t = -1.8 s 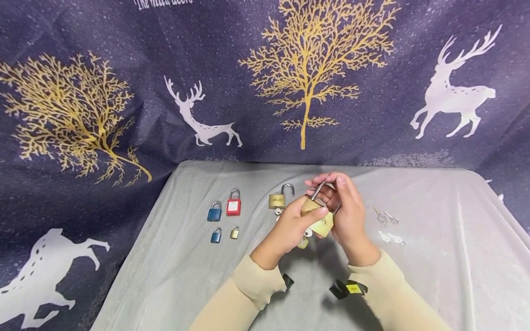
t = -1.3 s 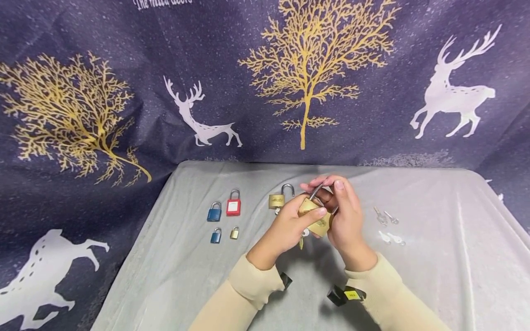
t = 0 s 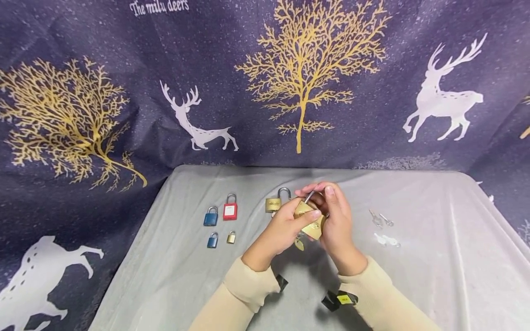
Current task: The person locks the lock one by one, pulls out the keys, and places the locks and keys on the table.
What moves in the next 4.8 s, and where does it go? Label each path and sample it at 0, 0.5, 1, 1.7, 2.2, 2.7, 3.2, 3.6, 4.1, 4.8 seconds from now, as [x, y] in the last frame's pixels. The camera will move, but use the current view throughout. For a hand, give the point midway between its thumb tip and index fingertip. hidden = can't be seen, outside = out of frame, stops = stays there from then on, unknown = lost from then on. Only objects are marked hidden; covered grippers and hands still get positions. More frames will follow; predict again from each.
large brass padlock: [311, 218] [311, 217] [313, 216] [311, 207] [292, 192] [281, 187] [282, 188] [281, 187] [277, 186] [265, 182]
key with yellow tag: [299, 242] [302, 239] [302, 239] [303, 232] [293, 216] [291, 208] [295, 211] [293, 208] [291, 206] [302, 202]
left hand: [321, 209] [321, 211] [320, 212] [313, 203] [293, 190] [281, 184] [281, 184] [279, 184] [275, 182] [265, 179]
right hand: [322, 190] [322, 187] [324, 178] [323, 176] [308, 186] [294, 200] [289, 207] [289, 207] [286, 205] [296, 200]

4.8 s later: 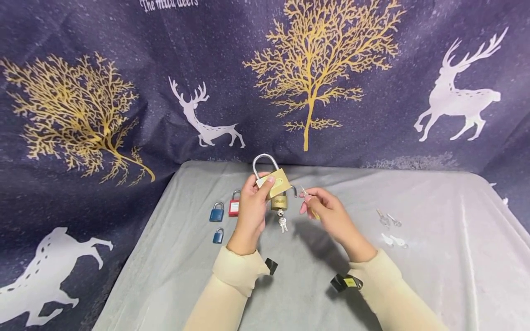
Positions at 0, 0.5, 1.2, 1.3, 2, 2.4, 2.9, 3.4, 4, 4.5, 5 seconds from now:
large brass padlock: [272, 180] [260, 175] [223, 171] [220, 172] [214, 185] [216, 189] stops
key with yellow tag: [308, 200] [321, 194] [366, 187] [368, 188] [383, 195] [381, 200] [380, 200] [380, 200] [388, 203] [395, 206] [395, 206]
left hand: [272, 176] [258, 171] [221, 165] [217, 166] [207, 181] [206, 185] [205, 190] [228, 182] [260, 195] [276, 202] [278, 203]
right hand: [302, 198] [314, 190] [361, 187] [365, 188] [382, 192] [382, 198] [382, 200] [378, 192] [367, 191] [349, 195] [330, 199]

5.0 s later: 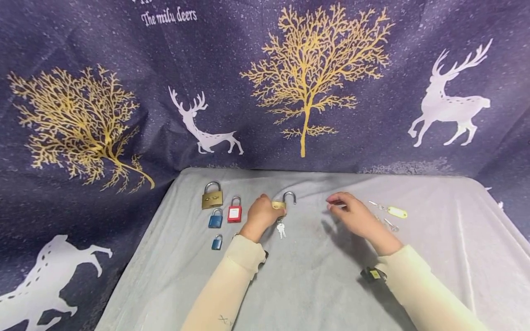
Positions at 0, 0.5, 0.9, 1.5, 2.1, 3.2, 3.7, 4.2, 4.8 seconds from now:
medium brass padlock: [279, 207] [278, 205] [289, 203] [304, 206] [316, 207] [315, 209] [315, 209] [315, 206] [311, 200]
bunch of silver keys: [281, 228] [279, 227] [286, 221] [303, 226] [311, 228] [313, 230] [313, 230] [314, 225] [312, 218]
left hand: [276, 208] [278, 211] [291, 209] [309, 211] [323, 210] [324, 205] [324, 206] [319, 208] [314, 200]
right hand: [327, 203] [308, 203] [307, 194] [309, 189] [316, 182] [320, 189] [319, 188] [316, 182] [320, 180]

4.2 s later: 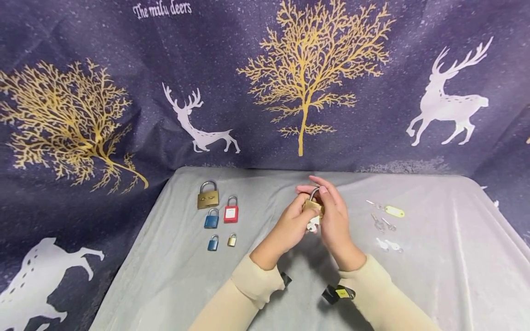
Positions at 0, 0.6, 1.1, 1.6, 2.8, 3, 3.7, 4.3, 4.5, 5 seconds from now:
medium brass padlock: [313, 206] [309, 200] [293, 188] [289, 186] [284, 185] [282, 183] [273, 181] [262, 187] [258, 192] [256, 209]
bunch of silver keys: [313, 225] [311, 218] [298, 210] [298, 202] [297, 200] [296, 201] [295, 199] [318, 191] [327, 191] [359, 195]
left hand: [318, 209] [312, 200] [294, 186] [291, 185] [284, 183] [283, 182] [272, 177] [262, 183] [259, 190] [254, 208]
right hand: [315, 182] [318, 180] [311, 195] [299, 198] [295, 197] [294, 196] [296, 200] [318, 191] [329, 192] [359, 196]

